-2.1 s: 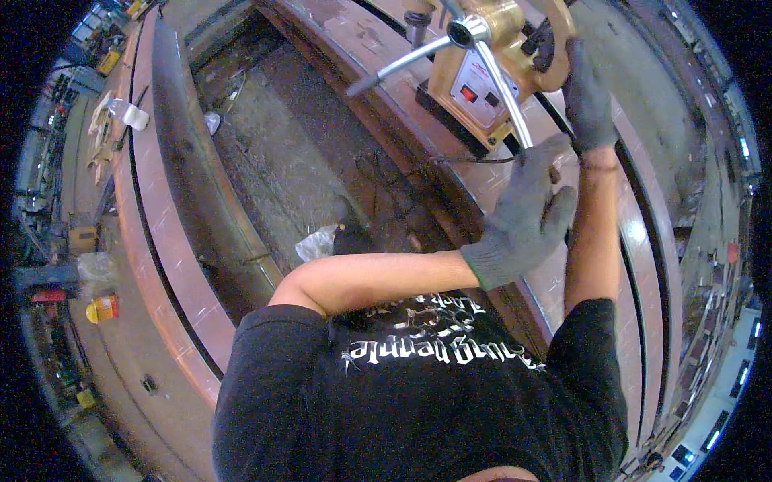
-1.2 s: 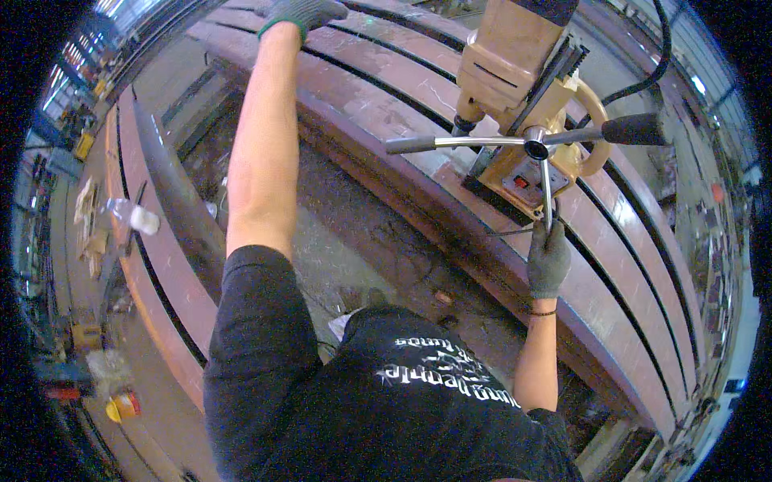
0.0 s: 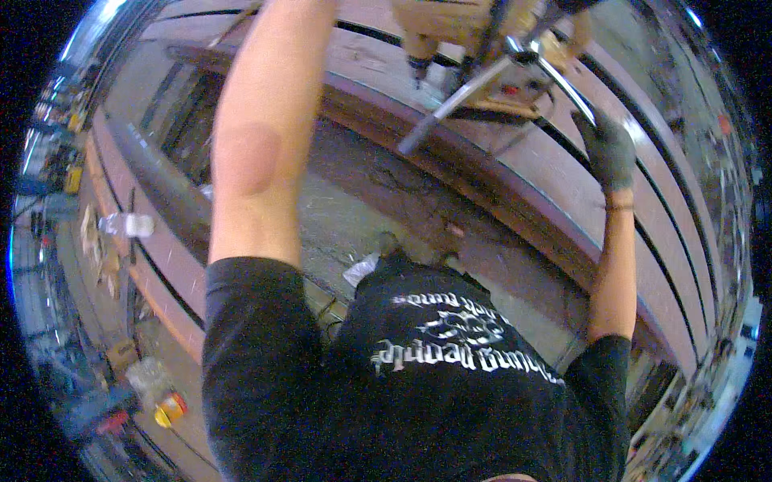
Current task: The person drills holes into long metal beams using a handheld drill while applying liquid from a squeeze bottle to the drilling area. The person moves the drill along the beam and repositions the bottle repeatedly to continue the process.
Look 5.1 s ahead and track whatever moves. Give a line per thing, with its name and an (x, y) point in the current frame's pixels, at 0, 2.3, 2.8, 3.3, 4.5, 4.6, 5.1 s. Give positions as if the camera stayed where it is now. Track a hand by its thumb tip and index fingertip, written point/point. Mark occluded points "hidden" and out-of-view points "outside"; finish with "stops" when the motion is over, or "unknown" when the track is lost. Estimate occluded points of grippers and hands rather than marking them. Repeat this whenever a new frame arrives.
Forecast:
gold magnetic drill press: (495, 42) (480, 71) (489, 63) (481, 47) (495, 70) (496, 72) (486, 69)
right hand: (576, 114)/(584, 109) (589, 114)/(603, 116) (597, 108)/(613, 110) (589, 106)/(606, 111) (620, 95)/(627, 96) (622, 96)/(627, 93) (463, 130)/(462, 135)

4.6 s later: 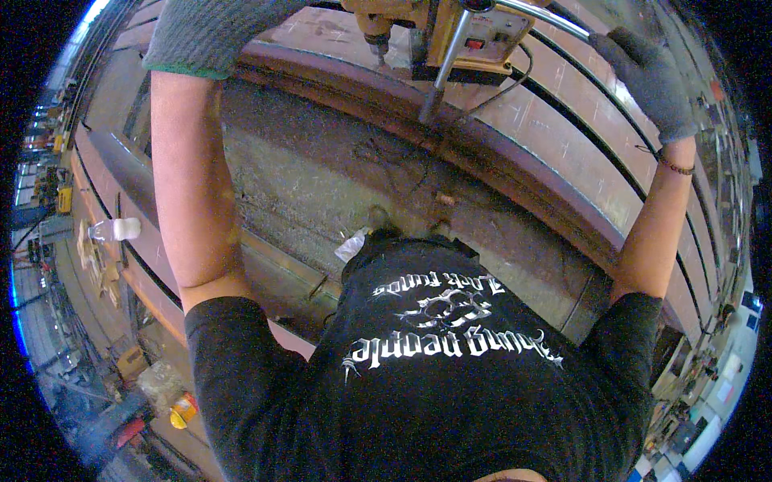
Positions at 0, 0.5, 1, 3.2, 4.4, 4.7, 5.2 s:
gold magnetic drill press: (449, 22) (452, 29) (446, 24) (467, 62) (472, 42) stops
left hand: outside (199, 85)/(217, 72) (364, 101)/(343, 86) outside outside outside outside
right hand: (599, 42)/(606, 40) (433, 93)/(434, 97) (450, 54)/(458, 53) (572, 47)/(594, 57) (589, 39)/(616, 49) (593, 42)/(622, 59) (595, 43)/(619, 51)

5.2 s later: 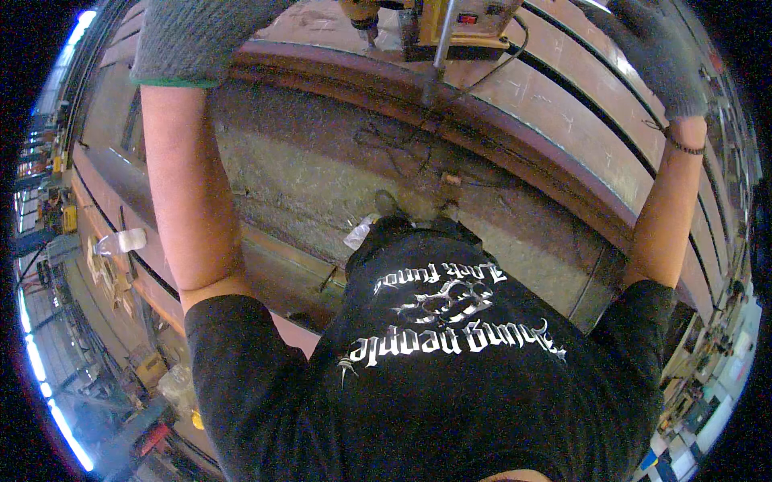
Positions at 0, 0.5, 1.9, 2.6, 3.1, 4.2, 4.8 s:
gold magnetic drill press: (440, 14) (442, 13) (265, 18) outside outside outside (354, 13)
plastic bottle of white liquid: (122, 242) (122, 242) (122, 242) (127, 241) (150, 202) (413, 170) (410, 171)
left hand: outside (114, 103)/(104, 86) (165, 206)/(160, 213) (131, 225)/(131, 251) (152, 200)/(153, 195) (418, 135)/(432, 138) (417, 137)/(431, 139)
right hand: (584, 7)/(612, 15) (399, 79)/(397, 80) (215, 36)/(224, 12) (207, 55)/(228, 20) (214, 62)/(213, 26) (176, 67)/(216, 20) (156, 86)/(204, 26)

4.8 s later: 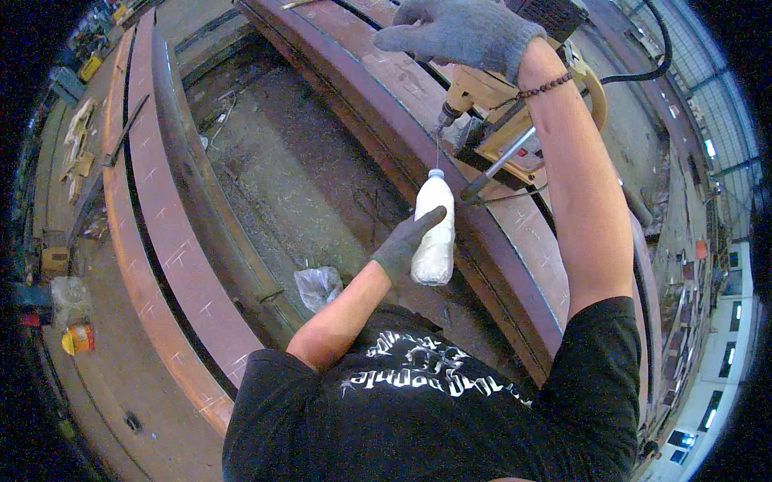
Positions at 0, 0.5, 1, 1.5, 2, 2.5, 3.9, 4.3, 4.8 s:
gold magnetic drill press: (504, 108) (503, 101) (504, 105) (505, 107) (509, 101) (512, 102) (509, 95) (505, 96) (521, 86)
right hand: (380, 33)/(409, 29) (372, 36)/(404, 32) (375, 38)/(407, 33) (374, 38)/(403, 35) (376, 46)/(402, 38) (377, 53)/(398, 42) (375, 55)/(397, 45) (372, 58)/(396, 46) (366, 58)/(392, 46)

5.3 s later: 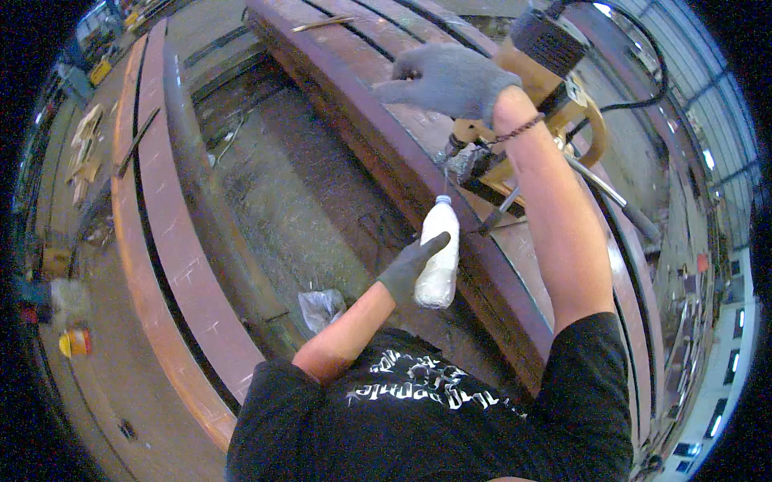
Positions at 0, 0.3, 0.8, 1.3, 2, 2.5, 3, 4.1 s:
gold magnetic drill press: (525, 120) (517, 107) (503, 114) (500, 115) (500, 115) (500, 115) (503, 114) (473, 133)
plastic bottle of white liquid: (438, 253) (425, 250) (417, 257) (425, 249) (489, 306) (439, 288) (440, 273) (402, 262)
left hand: (444, 236)/(450, 248) (424, 233)/(435, 243) (423, 235)/(432, 243) (415, 263)/(409, 244) (398, 318)/(398, 310) (391, 310)/(389, 305) (490, 89)/(471, 79) (421, 123)/(413, 108)
right hand: (376, 97)/(401, 82) (355, 103)/(385, 86) (351, 109)/(375, 91) (442, 271)/(469, 234) (477, 315)/(492, 297) (437, 291)/(438, 280) (435, 273)/(434, 264) (396, 261)/(397, 255)

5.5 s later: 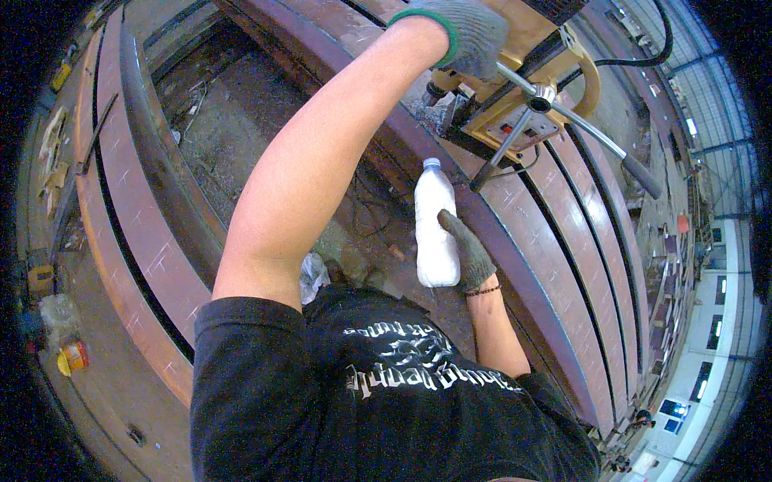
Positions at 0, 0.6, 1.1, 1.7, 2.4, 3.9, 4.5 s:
left hand: (473, 60)/(462, 53) (477, 57)/(462, 51) (476, 67)/(455, 58) (476, 65)/(450, 56) stops

